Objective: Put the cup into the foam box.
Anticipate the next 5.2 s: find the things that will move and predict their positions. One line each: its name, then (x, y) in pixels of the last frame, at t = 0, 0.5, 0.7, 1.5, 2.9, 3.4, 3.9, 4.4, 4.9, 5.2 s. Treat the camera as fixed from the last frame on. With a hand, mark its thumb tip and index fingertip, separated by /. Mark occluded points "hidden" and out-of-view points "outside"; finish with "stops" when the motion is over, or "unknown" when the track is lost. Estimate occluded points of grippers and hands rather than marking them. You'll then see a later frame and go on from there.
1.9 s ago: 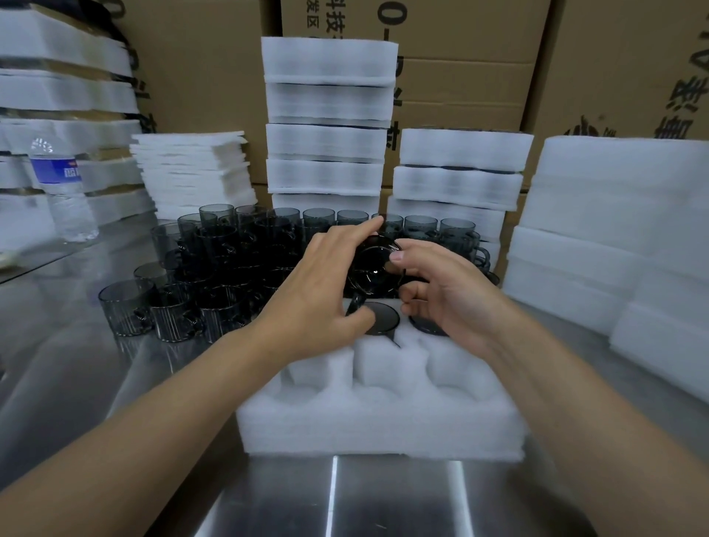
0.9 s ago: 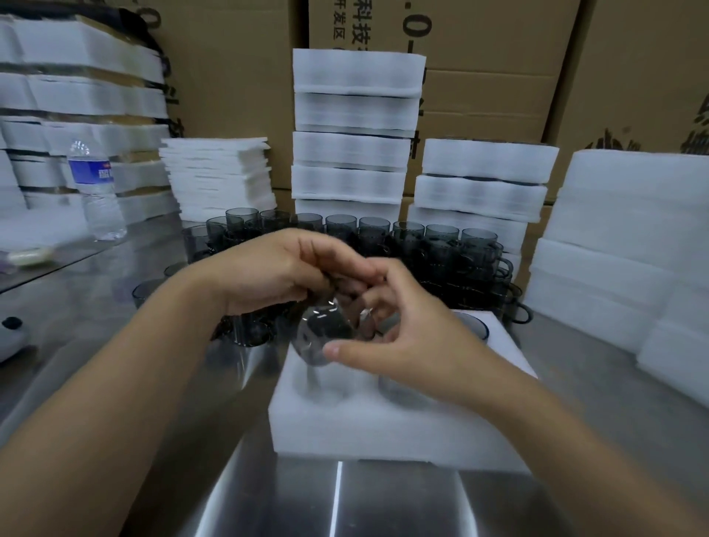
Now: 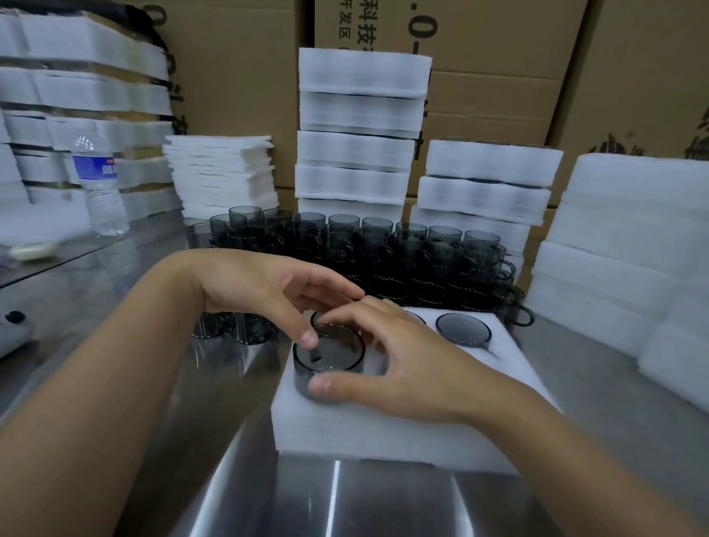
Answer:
smoked glass cup: (329, 363) (329, 371) stops
smoked glass cup: hidden hidden hidden hidden hidden (361, 235) (400, 279) (411, 281) (405, 280) (404, 276)
left hand: (310, 352)/(363, 304) (305, 366)/(366, 326) (307, 373)/(365, 332) (323, 338)/(370, 324) (278, 257)/(261, 213) (378, 261)/(371, 210) (408, 305)/(416, 258) (382, 281)/(393, 222) (413, 312)/(402, 262) (408, 307)/(398, 255)
right hand: (309, 386)/(307, 325) (332, 341)/(324, 329) (326, 355)/(320, 335) (310, 380)/(314, 350) (329, 326)/(341, 367) (418, 242)/(390, 261) (426, 241)/(415, 265) (427, 257)/(422, 267) (421, 257)/(415, 267) (424, 257)/(416, 265)

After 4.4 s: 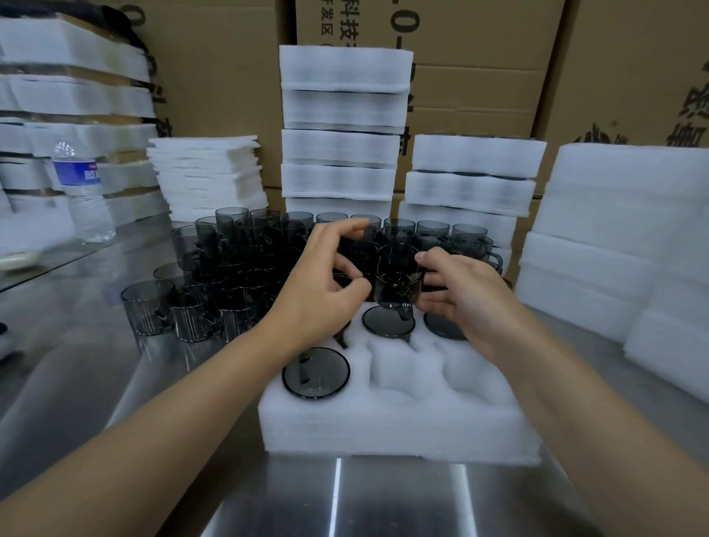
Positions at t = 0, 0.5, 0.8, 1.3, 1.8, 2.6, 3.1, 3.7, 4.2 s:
left hand: (367, 278)/(376, 218) (399, 307)/(388, 258) (394, 303)/(384, 251) (397, 305)/(385, 254) (399, 305)/(386, 255) (400, 306)/(389, 259) (400, 308)/(388, 261) (374, 287)/(381, 265) (375, 271)/(372, 254)
right hand: (412, 252)/(409, 262) (406, 252)/(401, 262) (408, 252)/(401, 260) (406, 250)/(401, 258) (402, 250)/(399, 259) (398, 254)/(398, 260) (400, 254)/(395, 262) (412, 255)/(399, 262) (411, 232)/(413, 244)

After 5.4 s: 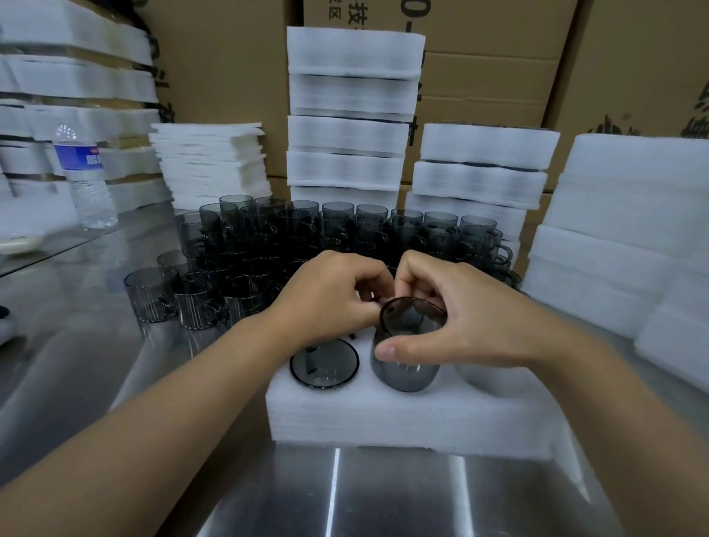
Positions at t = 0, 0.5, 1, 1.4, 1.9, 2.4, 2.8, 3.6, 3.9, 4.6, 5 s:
smoked glass cup: (408, 343) (417, 353) (413, 359) (411, 368) (408, 374) (408, 372) stops
smoked glass cup: hidden hidden hidden hidden hidden hidden hidden hidden (488, 278) (424, 267) (410, 269)
left hand: (398, 304)/(396, 299) (403, 318)/(404, 313) (374, 331)/(401, 320) (389, 339)/(412, 311) (386, 374)/(411, 330) (383, 373)/(390, 333) (385, 372)/(419, 310) (385, 372)/(413, 315) (385, 374)/(415, 317) (414, 296)/(417, 299) (399, 241)/(378, 237)
right hand: (376, 354)/(402, 309) (388, 251)/(412, 310) (363, 302)/(405, 319) (356, 326)/(393, 334) (350, 325)/(392, 341) (358, 307)/(381, 312) (479, 241)/(466, 245) (475, 283)/(479, 310) (478, 257)/(493, 294) (414, 253)/(433, 276) (399, 269)/(418, 266)

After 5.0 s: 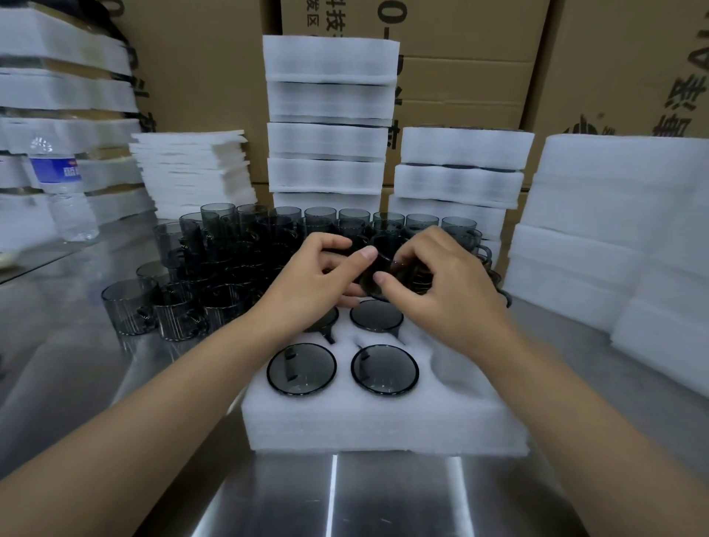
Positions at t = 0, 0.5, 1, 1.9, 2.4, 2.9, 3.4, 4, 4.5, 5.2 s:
smoked glass cup: (388, 272) (384, 260) (374, 251) (376, 255) (383, 257) (396, 259) (443, 311) (470, 350) (465, 355) (467, 372)
left hand: (374, 246)/(356, 242) (374, 266)/(374, 242) (368, 267)/(362, 225) (390, 288)/(365, 225) (376, 281)/(364, 241) (393, 289)/(370, 239) (388, 268)/(388, 247) (384, 271)/(392, 259) (385, 270)/(395, 260) (375, 282)/(385, 272)
right hand: (376, 273)/(396, 270) (375, 290)/(387, 228) (379, 277)/(404, 224) (377, 284)/(386, 228) (378, 287)/(385, 229) (374, 288)/(386, 227) (444, 326)/(418, 282) (488, 388)/(447, 324) (486, 402)/(440, 332) (363, 291)/(376, 269)

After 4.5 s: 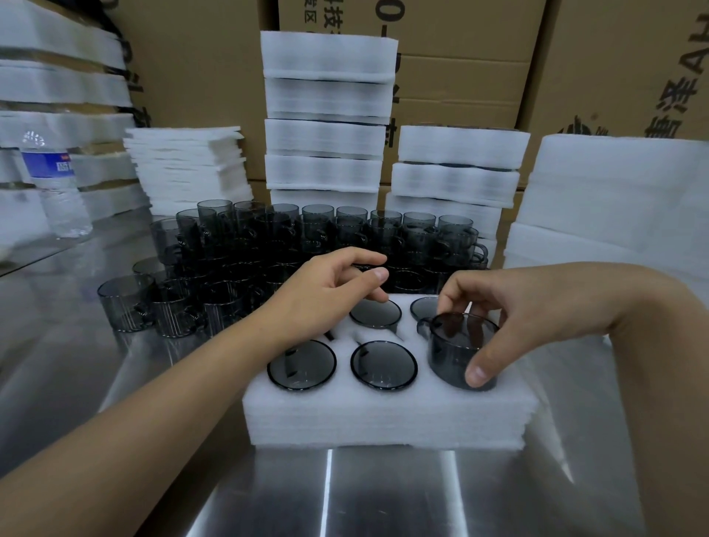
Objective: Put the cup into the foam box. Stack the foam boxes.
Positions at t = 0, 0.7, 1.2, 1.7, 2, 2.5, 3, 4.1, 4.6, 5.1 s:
smoked glass cup: (463, 350) (464, 367) (465, 375) (465, 372) (465, 371) (464, 367) (464, 367) hidden hidden hidden
white foam box: (387, 383) (387, 383) (387, 383) (387, 383) (387, 383) (384, 383) (470, 179) (466, 105) (464, 99) (464, 99)
white foam box: (617, 163) (617, 163) (617, 163) (617, 163) (617, 163) (617, 163) (617, 163) (617, 163) (617, 156) (574, 116)
left hand: (383, 267)/(393, 257) (373, 279)/(384, 269) (358, 279)/(384, 275) (363, 283)/(386, 279) (373, 292)/(388, 281) (345, 381)/(312, 381) (389, 191)/(408, 138) (407, 96)/(418, 84) (413, 181)/(431, 161) (324, 219)/(348, 205)
right hand: (484, 396)/(438, 328) (362, 287)/(374, 266) (357, 311)/(372, 286) (364, 317)/(372, 285) (362, 315)/(373, 286) (428, 413)/(430, 369) (561, 202)/(564, 169) (514, 97)/(509, 81) (599, 128)/(614, 129) (558, 125)/(563, 86)

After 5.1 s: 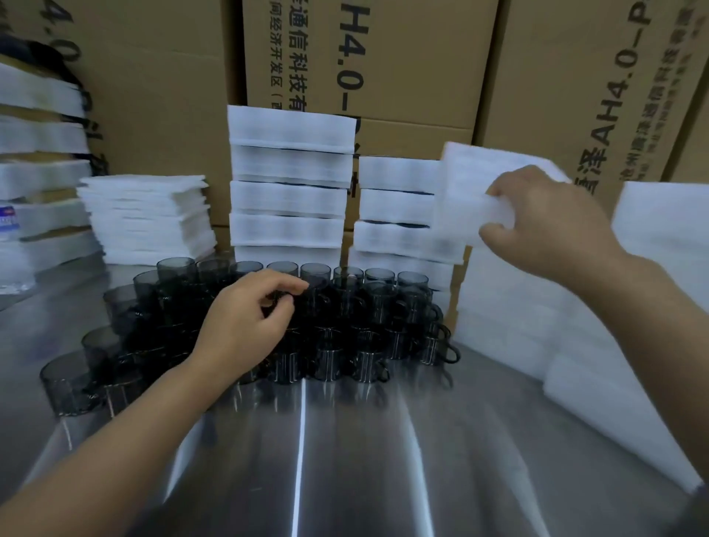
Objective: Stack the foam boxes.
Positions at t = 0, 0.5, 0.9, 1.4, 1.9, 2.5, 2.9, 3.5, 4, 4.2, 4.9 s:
white foam box: (504, 205) (355, 373) (341, 475) (344, 478) (341, 478) stops
smoked glass cup: (368, 358) (368, 358) (368, 358) (368, 358) (368, 358) (368, 358) (368, 358) (367, 352) (366, 351) (368, 338) (345, 344)
left hand: (287, 294)/(310, 284) (205, 293)/(212, 268) (263, 325)/(278, 328) (350, 443)/(367, 379) (354, 446)/(368, 389) (340, 385)/(358, 379) (343, 384)/(360, 378) (341, 384)/(360, 377) (339, 383)/(356, 377) (330, 368)/(343, 345) (334, 356)/(330, 318)
right hand: (490, 219)/(493, 184) (475, 409)/(448, 397) (453, 443)/(434, 443) (458, 364)/(417, 367) (371, 341)/(362, 334) (388, 347)/(380, 323) (400, 352)/(395, 353) (383, 350)/(370, 356) (383, 338)/(382, 341) (382, 318)/(379, 319) (357, 333)/(354, 329)

